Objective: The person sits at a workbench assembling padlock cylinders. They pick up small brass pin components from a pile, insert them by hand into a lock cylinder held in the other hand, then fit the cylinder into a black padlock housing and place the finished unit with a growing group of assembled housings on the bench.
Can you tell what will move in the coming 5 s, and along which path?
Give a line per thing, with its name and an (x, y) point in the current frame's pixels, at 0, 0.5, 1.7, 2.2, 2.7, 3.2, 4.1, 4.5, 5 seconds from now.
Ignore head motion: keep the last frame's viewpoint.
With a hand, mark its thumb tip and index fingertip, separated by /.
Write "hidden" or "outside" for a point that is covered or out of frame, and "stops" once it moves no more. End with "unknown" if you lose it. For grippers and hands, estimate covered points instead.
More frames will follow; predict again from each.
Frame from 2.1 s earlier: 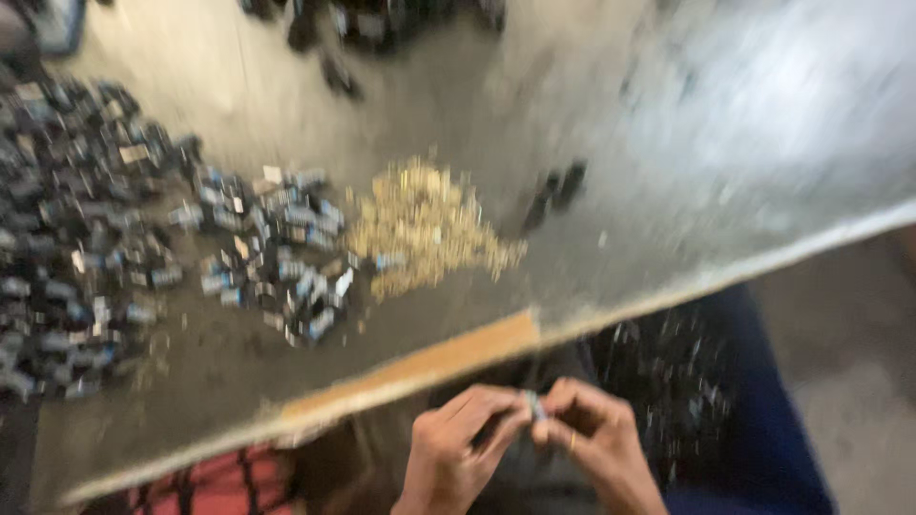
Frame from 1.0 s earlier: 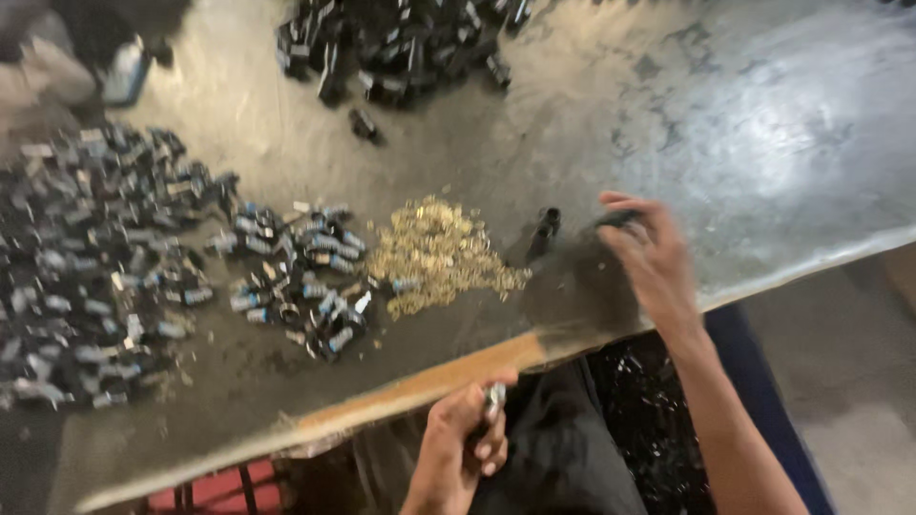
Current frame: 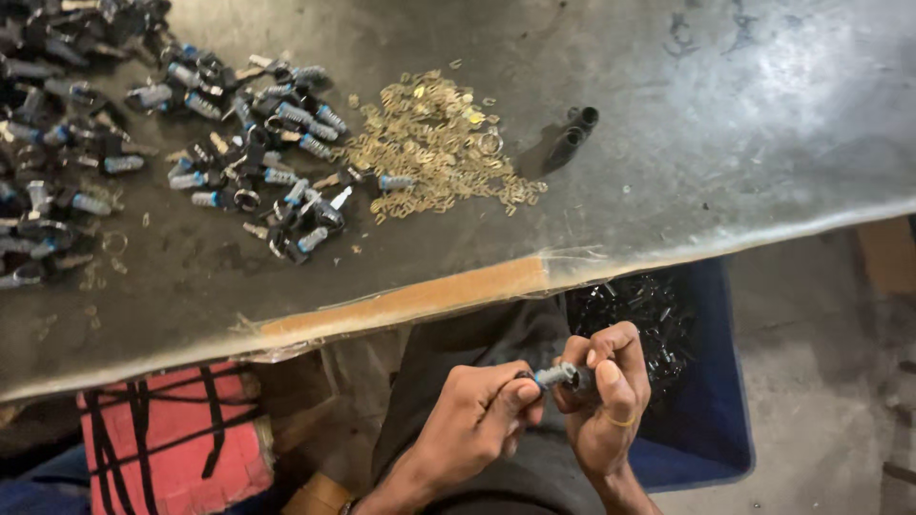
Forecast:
grey and blue lock cylinder with key: (394, 183) (394, 183) (486, 293) (535, 336) (512, 346) (507, 341) (514, 368) (515, 367) (523, 388)
small brass pin clip: hidden hidden hidden hidden hidden (414, 334) (507, 361) (507, 361) hidden
left hand: (535, 385)/(523, 419) (537, 407)/(513, 405) (426, 267)/(433, 232) (357, 259)/(384, 213) (407, 280)/(384, 240) (415, 348)/(410, 339) (497, 370)/(492, 356) (499, 371)/(495, 360) (522, 396)/(519, 376)
right hand: (609, 361)/(602, 358) (593, 357)/(591, 364) (475, 296)/(467, 290) (543, 344)/(511, 351) (517, 354)/(489, 350) (512, 357)/(483, 349) (524, 387)/(518, 365) (517, 388)/(522, 368) (521, 410)/(550, 320)

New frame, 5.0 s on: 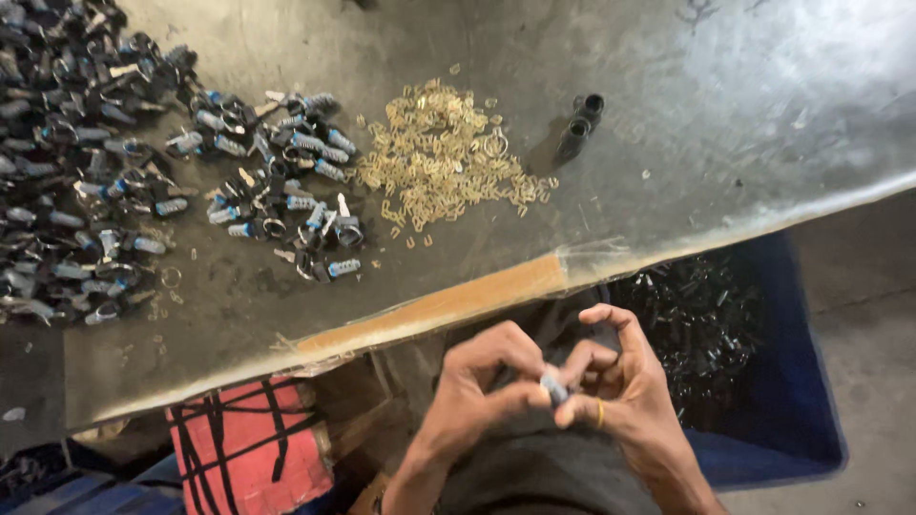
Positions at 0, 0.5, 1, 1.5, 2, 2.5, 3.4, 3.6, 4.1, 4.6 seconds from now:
grey and blue lock cylinder with key: (554, 388) (481, 377) (474, 315) (494, 338) (552, 374) (570, 376) hidden hidden hidden hidden
black lock housing: (575, 137) (575, 137) (601, 190) (603, 346) (599, 381) (606, 373) hidden hidden hidden hidden
grey and blue lock cylinder with key: (343, 267) (343, 267) (343, 267) (343, 267) (343, 267) (343, 267) (367, 286) (501, 326) (559, 341) (566, 355)
left hand: (549, 397)/(546, 377) (473, 381)/(484, 367) (468, 321)/(486, 305) (468, 342)/(506, 365) (526, 383)/(543, 424) (557, 394)/(530, 400) (374, 301)/(359, 285) (474, 343)/(450, 294) (456, 331)/(443, 313) (521, 361)/(516, 336)
right hand: (554, 410)/(578, 316) (589, 155)/(621, 144) (610, 206)/(628, 187) (646, 349)/(602, 319) (632, 357)/(619, 355) (613, 348)/(622, 355) (585, 356)/(586, 329) (495, 341)/(488, 325) (567, 340)/(539, 353) (569, 371)/(549, 355)

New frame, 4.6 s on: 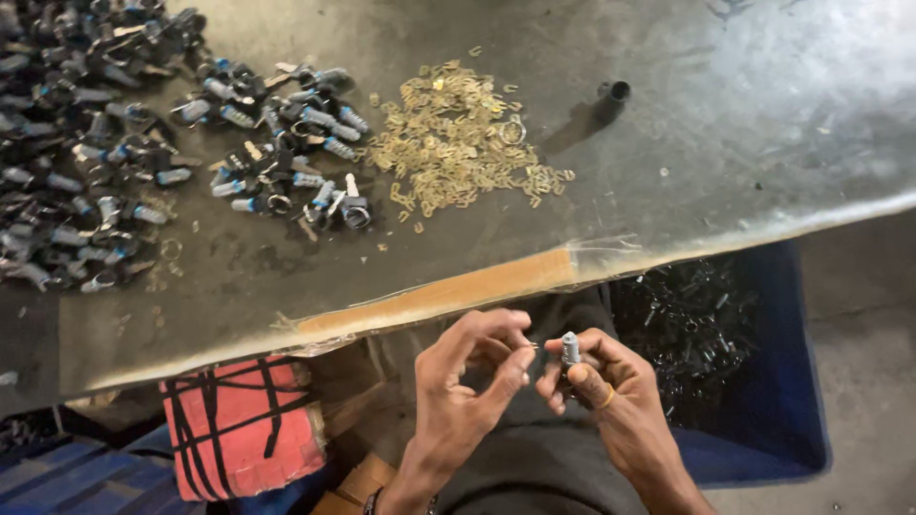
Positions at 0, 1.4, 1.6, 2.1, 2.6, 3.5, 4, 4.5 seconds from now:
grey and blue lock cylinder with key: (570, 351) (563, 377) (531, 379) (470, 314) (503, 338) (584, 362) (586, 372) hidden
black lock housing: (611, 102) (611, 102) (611, 102) (670, 129) (662, 326) (621, 365) (624, 370) hidden
left hand: (526, 354)/(523, 328) (561, 384)/(561, 363) (530, 386)/(532, 367) (463, 317)/(487, 296) (478, 342)/(508, 375) (567, 369)/(561, 409) (571, 389)/(550, 386) (625, 408)/(628, 339)
right hand: (572, 367)/(552, 349) (561, 396)/(579, 366) (611, 394)/(612, 328) (635, 128)/(662, 117) (643, 340)/(657, 303) (651, 350)/(632, 337) (618, 349)/(625, 351) (733, 356)/(717, 365)

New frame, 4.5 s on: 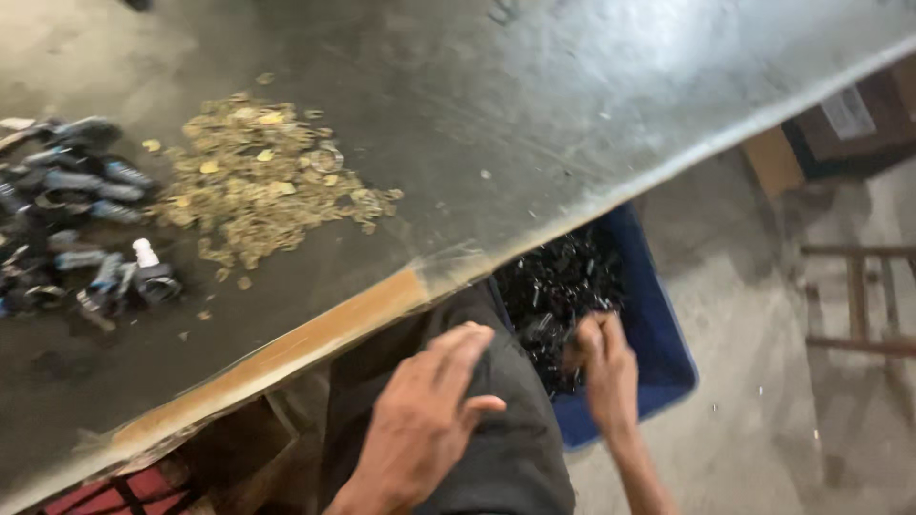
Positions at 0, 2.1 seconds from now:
left hand: (495, 406)/(481, 340) outside
right hand: (589, 321)/(581, 332) outside

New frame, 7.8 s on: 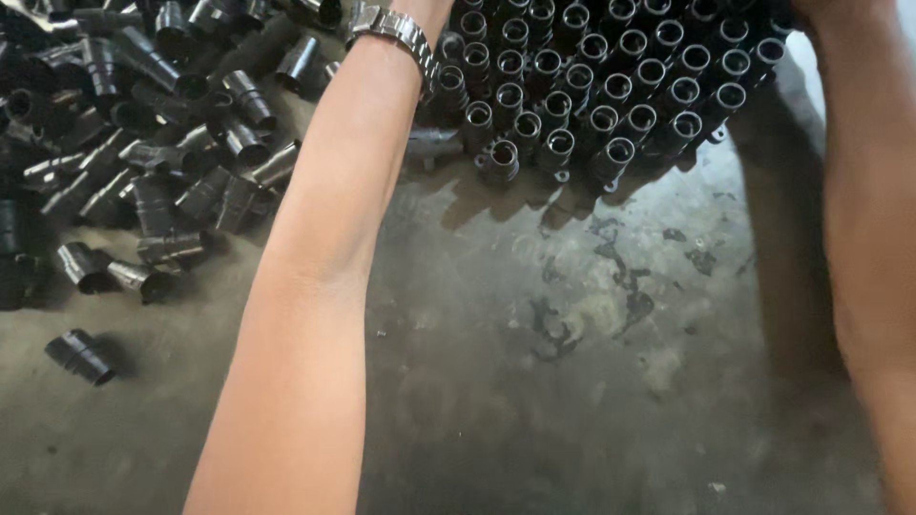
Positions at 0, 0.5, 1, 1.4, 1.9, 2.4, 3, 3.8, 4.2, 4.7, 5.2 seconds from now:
bunch of upright black lock housings: hidden hidden (557, 274) (537, 382) (530, 467) (526, 388) (532, 374) stops
black lock housing: hidden hidden (376, 384) (351, 488) outside outside outside outside outside outside outside

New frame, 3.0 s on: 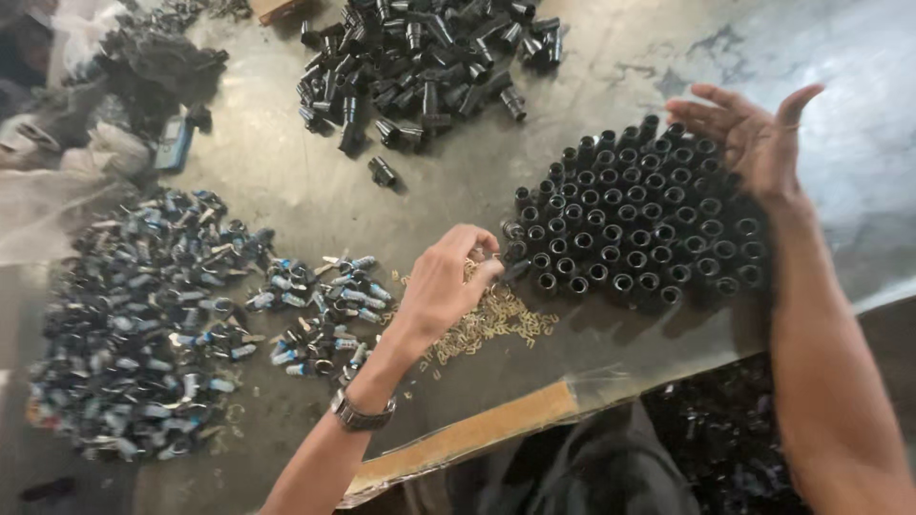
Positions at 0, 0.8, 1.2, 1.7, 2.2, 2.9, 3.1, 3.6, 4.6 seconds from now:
black lock housing: (517, 270) (512, 269) (507, 269) (519, 339) (548, 335) (594, 329) stops
grey and blue lock cylinder with key: hidden hidden (368, 361) (368, 361) (368, 361) (368, 361) (402, 402) outside (563, 486)
left hand: (492, 262)/(488, 239) (492, 265)/(486, 243) (505, 287)/(489, 263) (519, 355)/(519, 321) (586, 347)/(565, 313) (375, 424)/(367, 411) (404, 369)/(381, 353) outside (473, 469)/(456, 430)
right hand: (826, 71)/(683, 71) (820, 59)/(683, 68) (819, 59)/(681, 69) outside/(733, 42) (710, 369)/(674, 326) outside outside/(512, 505) (511, 488)/(467, 499) (566, 510)/(561, 491)

